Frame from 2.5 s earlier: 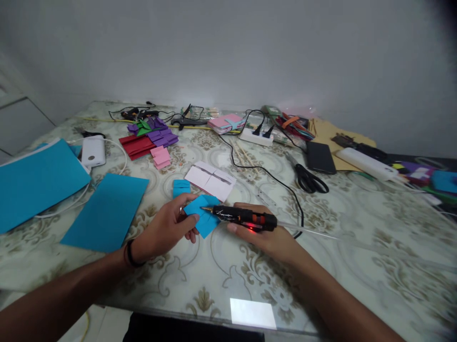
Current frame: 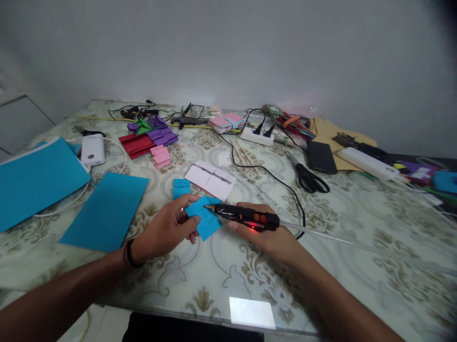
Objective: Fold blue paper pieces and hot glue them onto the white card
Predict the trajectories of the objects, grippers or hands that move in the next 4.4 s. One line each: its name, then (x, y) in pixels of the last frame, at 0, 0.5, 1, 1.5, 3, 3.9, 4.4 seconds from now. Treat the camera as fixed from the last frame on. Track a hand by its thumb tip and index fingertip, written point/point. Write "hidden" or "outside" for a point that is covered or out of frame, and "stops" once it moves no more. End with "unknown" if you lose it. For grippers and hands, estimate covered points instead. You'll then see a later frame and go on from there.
folded blue paper piece: (205, 218) (206, 219) (205, 219) (205, 218) (202, 212) stops
right hand: (226, 222)/(232, 227) (227, 218)/(241, 226) (227, 217)/(243, 226) (226, 217)/(236, 225) (227, 223)/(235, 229) (226, 223)/(239, 232) (226, 222)/(243, 230)

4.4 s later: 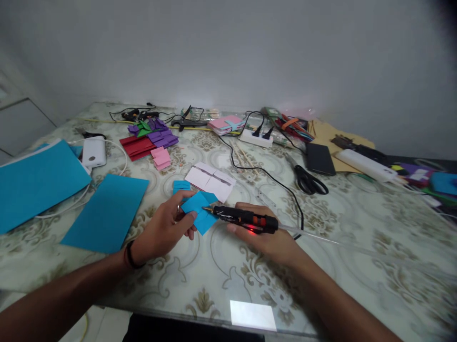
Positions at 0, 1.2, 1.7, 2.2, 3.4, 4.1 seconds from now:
folded blue paper piece: (200, 211) (197, 208) (200, 213) (205, 219) (213, 238) (208, 240)
black hot glue gun: (246, 218) (264, 194) (257, 189) (254, 194) stops
left hand: (197, 212)/(196, 198) (194, 209)/(193, 194) (196, 212)/(195, 197) (200, 218)/(200, 204) (208, 238)/(210, 235) (209, 233)/(199, 238)
right hand: (226, 223)/(243, 232) (249, 196)/(259, 203) (264, 199)/(259, 190) (246, 198)/(244, 201) (214, 231)/(226, 230) (212, 229)/(223, 233)

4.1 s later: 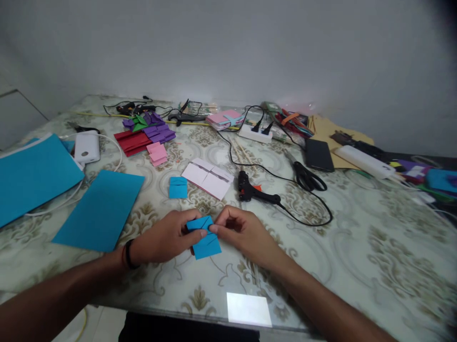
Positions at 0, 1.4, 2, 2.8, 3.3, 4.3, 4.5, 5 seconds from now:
folded blue paper piece: (204, 237) (203, 245) (201, 247) (201, 243) (201, 247) (198, 249) stops
left hand: (205, 231)/(195, 236) (205, 236)/(192, 241) (204, 236)/(187, 240) (205, 233)/(194, 241) (205, 238)/(188, 243) (202, 242)/(188, 244) stops
right hand: (209, 226)/(220, 231) (207, 229)/(217, 240) (210, 227)/(215, 242) (214, 221)/(216, 231) (210, 229)/(215, 237) (211, 227)/(214, 238) (209, 232)/(212, 240) (213, 227)/(214, 236)

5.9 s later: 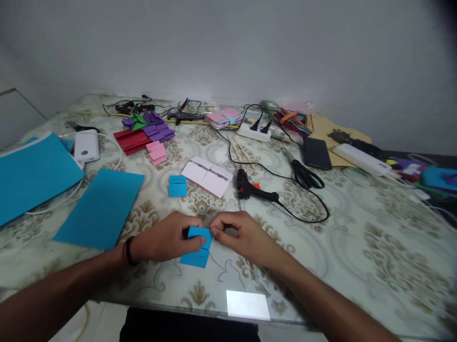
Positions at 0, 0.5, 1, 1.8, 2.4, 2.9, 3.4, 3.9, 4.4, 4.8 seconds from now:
right hand: (212, 231)/(214, 239) (219, 232)/(218, 238) (218, 220)/(222, 232) (216, 222)/(217, 232) (216, 219)/(211, 222) (211, 229)/(215, 238) (218, 230)/(214, 235) (212, 231)/(213, 239) (218, 224)/(215, 231) (210, 229)/(214, 238)

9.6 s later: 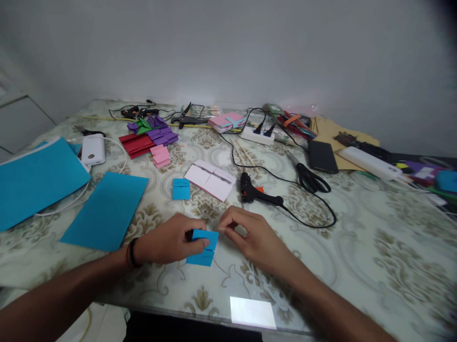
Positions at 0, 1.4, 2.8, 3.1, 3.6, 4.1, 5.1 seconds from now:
right hand: (223, 226)/(223, 234) (221, 222)/(228, 237) (221, 238)/(224, 247) (222, 238)/(223, 247) (221, 228)/(223, 238) (220, 223)/(221, 232) (219, 229)/(222, 243)

